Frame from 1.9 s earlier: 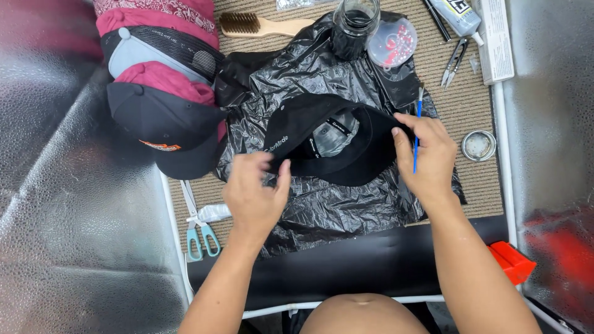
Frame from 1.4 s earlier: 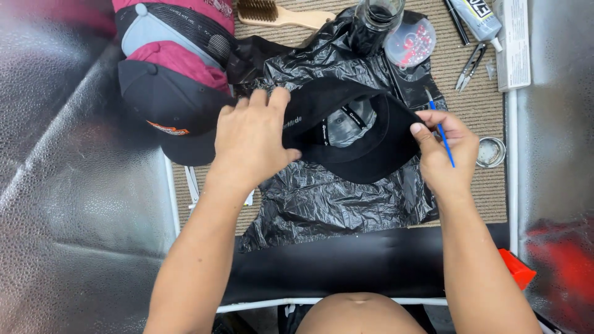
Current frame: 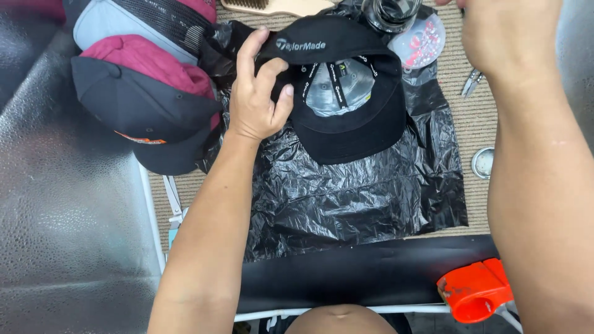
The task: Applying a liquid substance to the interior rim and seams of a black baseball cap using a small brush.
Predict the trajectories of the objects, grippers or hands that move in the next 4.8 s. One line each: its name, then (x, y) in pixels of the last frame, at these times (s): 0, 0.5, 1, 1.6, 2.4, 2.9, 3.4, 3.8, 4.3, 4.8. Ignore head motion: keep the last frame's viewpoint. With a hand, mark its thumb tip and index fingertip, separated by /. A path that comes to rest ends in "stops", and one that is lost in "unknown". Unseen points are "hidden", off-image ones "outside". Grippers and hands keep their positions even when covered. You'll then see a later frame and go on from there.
small blue paintbrush: hidden hidden outside (428, 95) (421, 88) (437, 86) (436, 95) (384, 78) (366, 76) (360, 79)
left hand: (287, 83)/(284, 64) (300, 102)/(277, 53) (295, 121)/(282, 71) (302, 132)/(282, 73) (311, 113)/(280, 91) (318, 124)/(293, 90) (302, 121)/(285, 103) (305, 125)/(286, 87) (310, 128)/(285, 79) (310, 127)/(284, 76)

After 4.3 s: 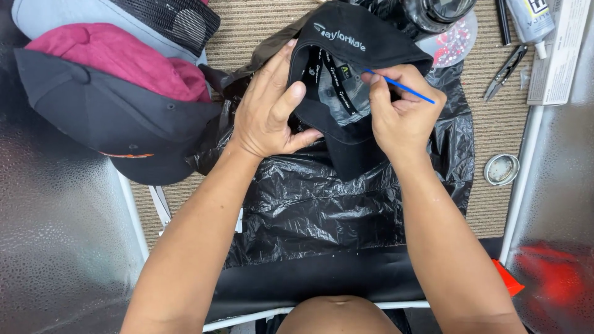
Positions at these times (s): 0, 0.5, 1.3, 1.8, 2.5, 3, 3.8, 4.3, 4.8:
small blue paintbrush: (390, 82) (383, 85) (494, 108) outside (520, 112) (393, 84) (395, 83) (584, 63) hidden
left hand: (322, 138)/(301, 87) (322, 138)/(300, 84) (325, 139)/(299, 84) (319, 135)/(298, 84) (322, 131)/(300, 77) (319, 130)/(298, 74) (319, 131)/(296, 74) (320, 133)/(296, 73) (316, 132)/(294, 69)
right hand: (379, 73)/(370, 77) (375, 78)/(364, 78) (477, 96)/(463, 91) outside (543, 115)/(539, 120) (399, 84)/(392, 83) (402, 83)/(395, 83) outside/(589, 79) outside

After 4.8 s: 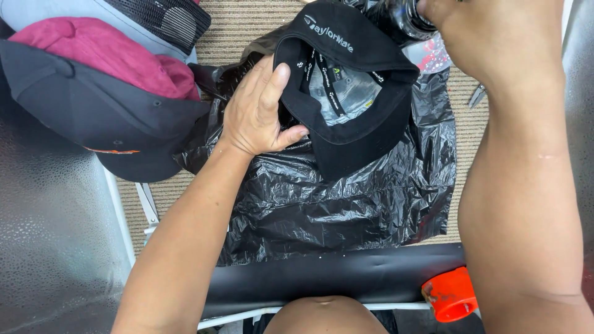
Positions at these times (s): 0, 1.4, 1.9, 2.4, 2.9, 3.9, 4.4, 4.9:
black TaylorMade baseball cap: (345, 88) (343, 87) (365, 89) (383, 100) (382, 105) (346, 94) (344, 94) (353, 94)
small blue paintbrush: hidden (387, 90) (416, 103) (401, 104) (395, 105) (583, 125) hidden hidden
left hand: (305, 133)/(284, 71) (308, 132)/(284, 65) (296, 122)/(289, 63) (350, 106)/(341, 93) (326, 115)/(327, 116) (338, 122)/(330, 80) (325, 105)/(319, 105) (322, 107)/(314, 97)
right hand: outside/(521, 7) (387, 89)/(381, 88) (417, 96)/(412, 98) (402, 103)/(399, 100) (395, 106)/(393, 103) (582, 113)/(567, 102) unknown

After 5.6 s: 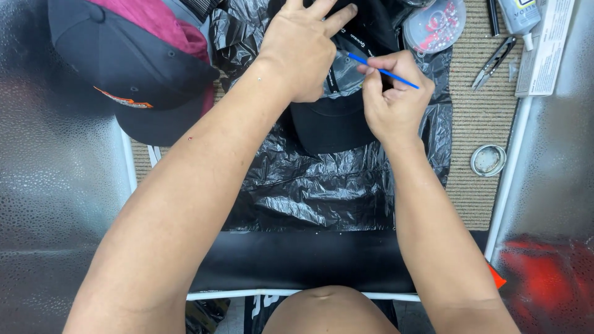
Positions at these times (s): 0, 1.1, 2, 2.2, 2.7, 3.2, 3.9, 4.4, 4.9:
small blue paintbrush: (376, 69) (372, 67) outside outside outside (411, 83) (375, 66) (372, 68) (386, 72)
left hand: (318, 80)/(316, 61) (326, 86)/(321, 58) (327, 79)/(343, 55) (327, 80)/(325, 71) (318, 84)/(315, 76) (319, 83)/(317, 73) (328, 87)/(315, 74) (325, 85)/(322, 63) (285, 60)/(251, 17)
right hand: (378, 67)/(371, 67) (373, 72)/(365, 72) outside unknown

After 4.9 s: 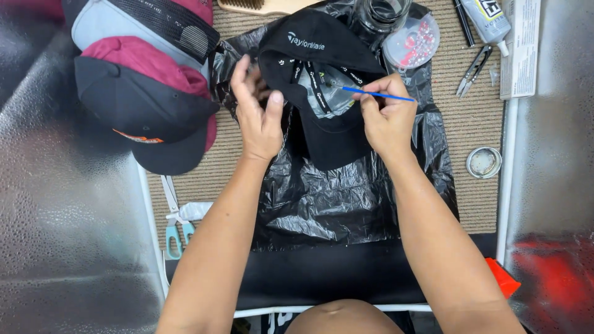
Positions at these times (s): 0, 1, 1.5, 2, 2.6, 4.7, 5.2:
black TaylorMade baseball cap: (322, 85) (332, 84) (332, 91) (328, 92) (328, 92) (334, 94) (336, 98)
small blue paintbrush: (371, 93) (491, 77) hidden hidden (371, 99) (437, 71) (402, 72)
left hand: (276, 94)/(245, 60) (310, 116)/(256, 63) (305, 107)/(264, 64) (307, 107)/(265, 64) (307, 106)/(265, 61) (309, 98)/(281, 58) unknown
right hand: (368, 94)/(366, 92) (492, 80)/(490, 71) unknown

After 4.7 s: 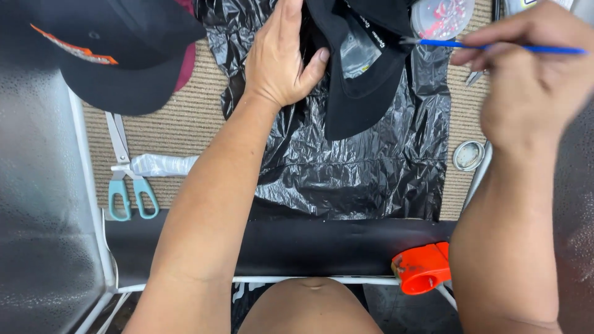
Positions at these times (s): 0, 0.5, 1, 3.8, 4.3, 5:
black TaylorMade baseball cap: (360, 48) (359, 54) (358, 60) (342, 36) (352, 43) (350, 48)
small blue paintbrush: (492, 46) (447, 39) (410, 33) hidden (551, 30) (425, 70)

